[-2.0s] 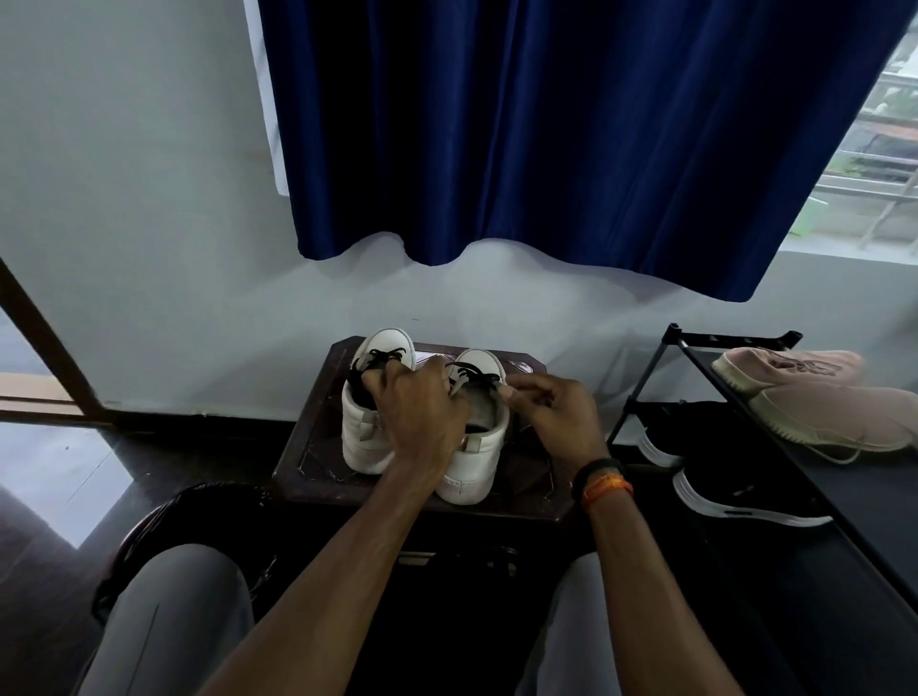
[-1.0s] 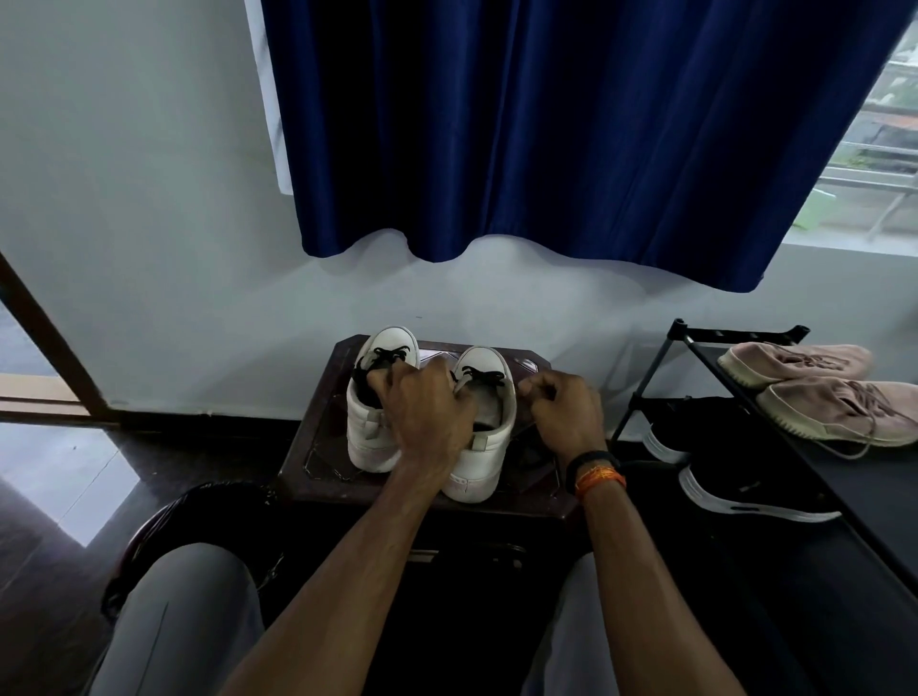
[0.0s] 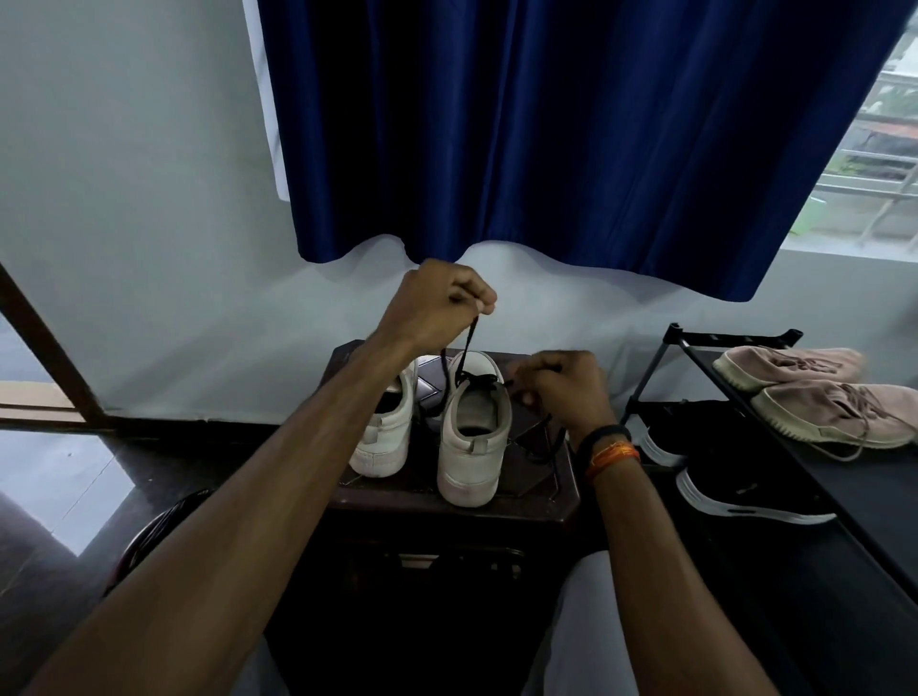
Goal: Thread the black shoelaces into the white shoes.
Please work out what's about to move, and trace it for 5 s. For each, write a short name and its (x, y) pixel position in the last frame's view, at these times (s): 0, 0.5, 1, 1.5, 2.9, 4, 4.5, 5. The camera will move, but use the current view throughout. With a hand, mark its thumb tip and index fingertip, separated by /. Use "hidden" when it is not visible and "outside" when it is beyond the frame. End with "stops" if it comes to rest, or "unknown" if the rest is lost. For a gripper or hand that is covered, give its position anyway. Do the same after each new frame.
black shoelace: (472, 367) (504, 372) (499, 382) (478, 394) (483, 395) (479, 389) (486, 389) hidden
left hand: (471, 306)/(491, 303) (504, 365)/(508, 366) (495, 392)/(493, 389) (467, 399)/(467, 374) (478, 396)/(482, 406) (474, 431)/(482, 430) (480, 404)/(472, 384) (485, 403)/(480, 384)
right hand: (519, 375)/(508, 372) (536, 332)/(520, 317) (520, 372)/(514, 347) (518, 424)/(492, 406) (497, 435)/(473, 420) (481, 402)/(489, 393) (463, 422)/(479, 392) (495, 387)/(486, 378)

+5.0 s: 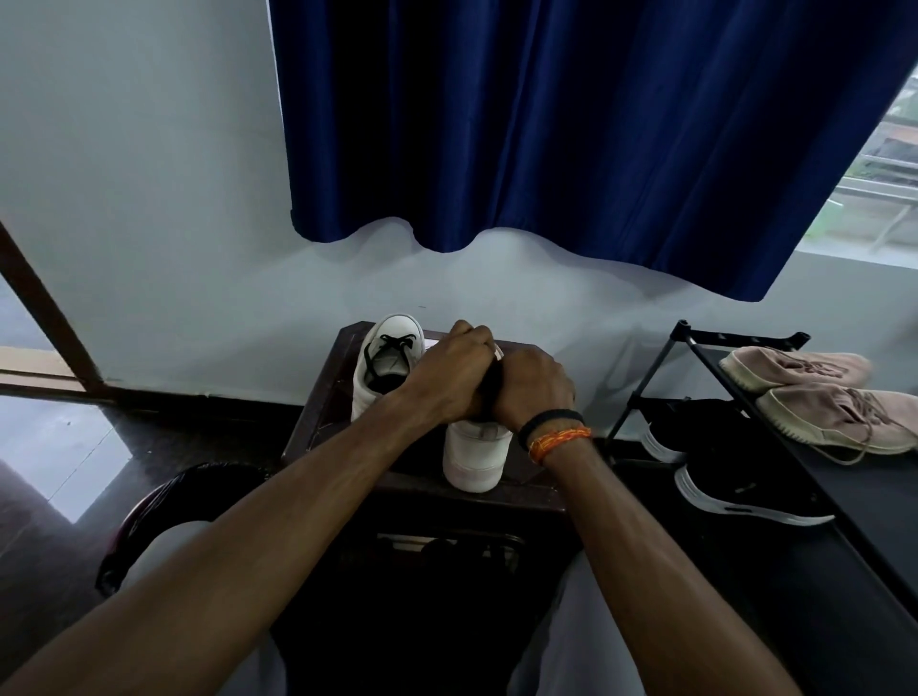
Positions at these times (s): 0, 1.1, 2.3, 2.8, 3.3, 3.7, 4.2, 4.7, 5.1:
black shoelace: hidden hidden hidden hidden hidden (469, 374) (471, 366) (466, 366) (465, 346)
left hand: (493, 390)/(488, 371) (483, 372)/(484, 356) (481, 402)/(478, 381) (484, 377)/(491, 370) (485, 376)/(475, 354) (450, 391)/(460, 363) (447, 377)/(444, 383) (481, 336)/(471, 346) (501, 284)/(505, 293)
right hand: (503, 375)/(494, 365) (520, 367)/(520, 369) (494, 382)/(515, 350) (507, 359)/(509, 345) (497, 376)/(495, 366) (497, 382)/(491, 377) (493, 379)/(493, 376) (485, 380)/(478, 368) (476, 328)/(472, 328)

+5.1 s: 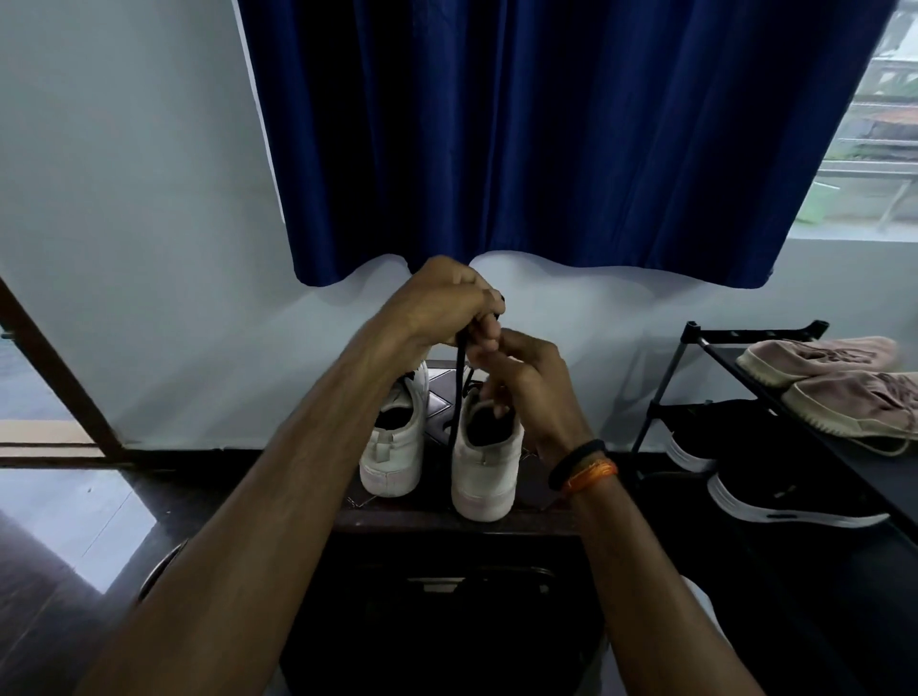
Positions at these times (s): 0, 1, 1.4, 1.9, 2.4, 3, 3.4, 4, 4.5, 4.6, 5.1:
white sneaker: (394, 433) (394, 433) (394, 433) (394, 433) (394, 433) (394, 433) (394, 433) (394, 433) (394, 433) (394, 433) (363, 428)
black shoelace: (463, 370) (478, 401) (489, 407) (482, 401) (471, 400) (471, 398) (474, 390) (475, 390) hidden hidden hidden
left hand: (492, 304)/(498, 312) (465, 426)/(473, 426) (471, 419)/(489, 395) (456, 390)/(467, 367) (465, 419)/(468, 401) (464, 423)/(478, 416) (466, 423)/(479, 415) (469, 411)/(468, 411) (473, 402)/(477, 392) (472, 398)/(476, 388) (376, 361)/(382, 345)
right hand: (471, 351)/(468, 352) (475, 417)/(488, 406) (515, 412)/(502, 398) (506, 424)/(493, 413) (472, 428)/(493, 417) (479, 412)/(482, 401) (504, 399)/(506, 402) (488, 397)/(492, 396) (484, 385)/(490, 363) (487, 382)/(494, 367) (459, 386)/(438, 358)

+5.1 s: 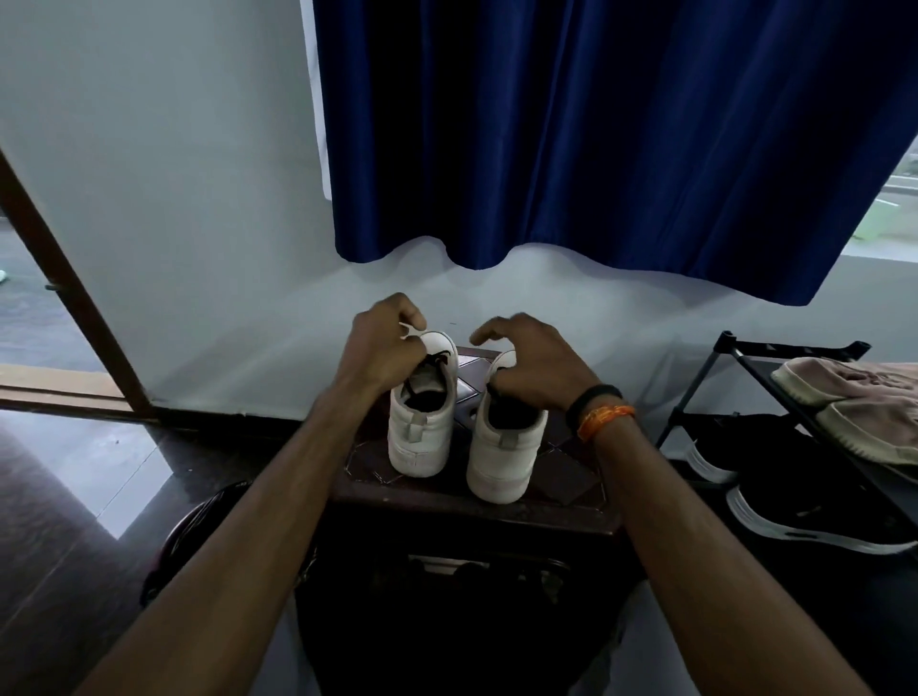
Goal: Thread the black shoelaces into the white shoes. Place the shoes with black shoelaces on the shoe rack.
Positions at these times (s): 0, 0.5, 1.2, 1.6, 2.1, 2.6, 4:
white sneaker: (423, 408) (400, 412) (405, 412) (410, 414) (421, 423) (426, 419) (884, 404)
white sneaker: (506, 431) (503, 432) (503, 432) (503, 432) (505, 428) (504, 427) (783, 431)
left hand: (414, 343)/(421, 328) (404, 375)/(421, 355) (410, 375)/(418, 362) (418, 366)/(415, 361) (428, 367)/(400, 354) (421, 390)/(410, 398) (665, 373)/(662, 384)
right hand: (495, 375)/(475, 345) (405, 388)/(426, 360) (431, 359)/(445, 352) (533, 377)/(525, 353) (504, 411)/(534, 393) (522, 412)/(524, 408) (812, 420)/(809, 440)

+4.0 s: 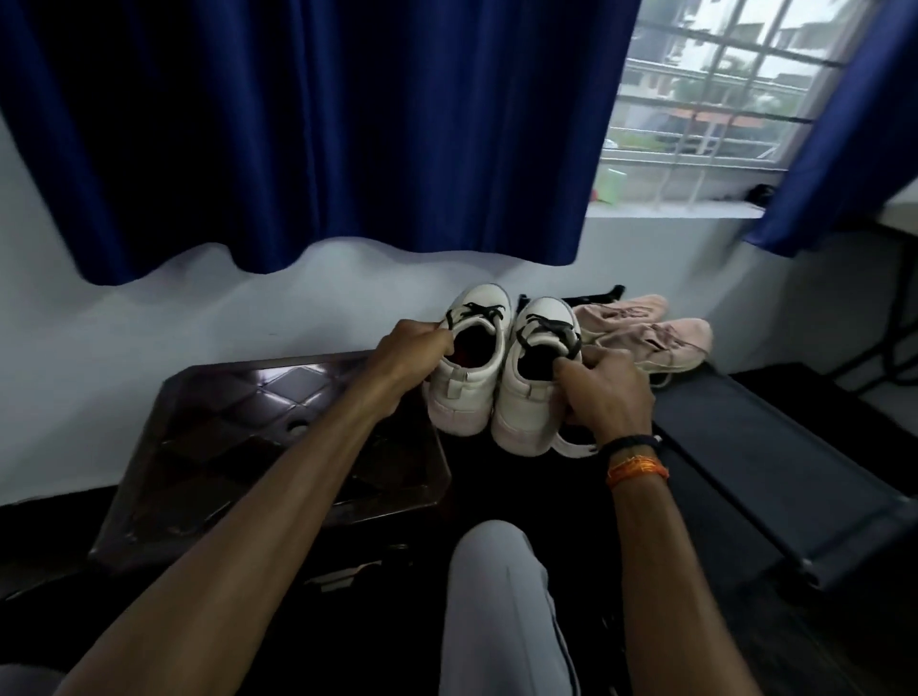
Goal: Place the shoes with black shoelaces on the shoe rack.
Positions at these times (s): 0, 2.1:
white sneaker: (469, 360) (717, 403)
white sneaker: (535, 377) (782, 443)
left hand: (450, 347)/(448, 358) (720, 367)/(712, 378)
right hand: (557, 363)/(560, 378) (812, 423)/(833, 450)

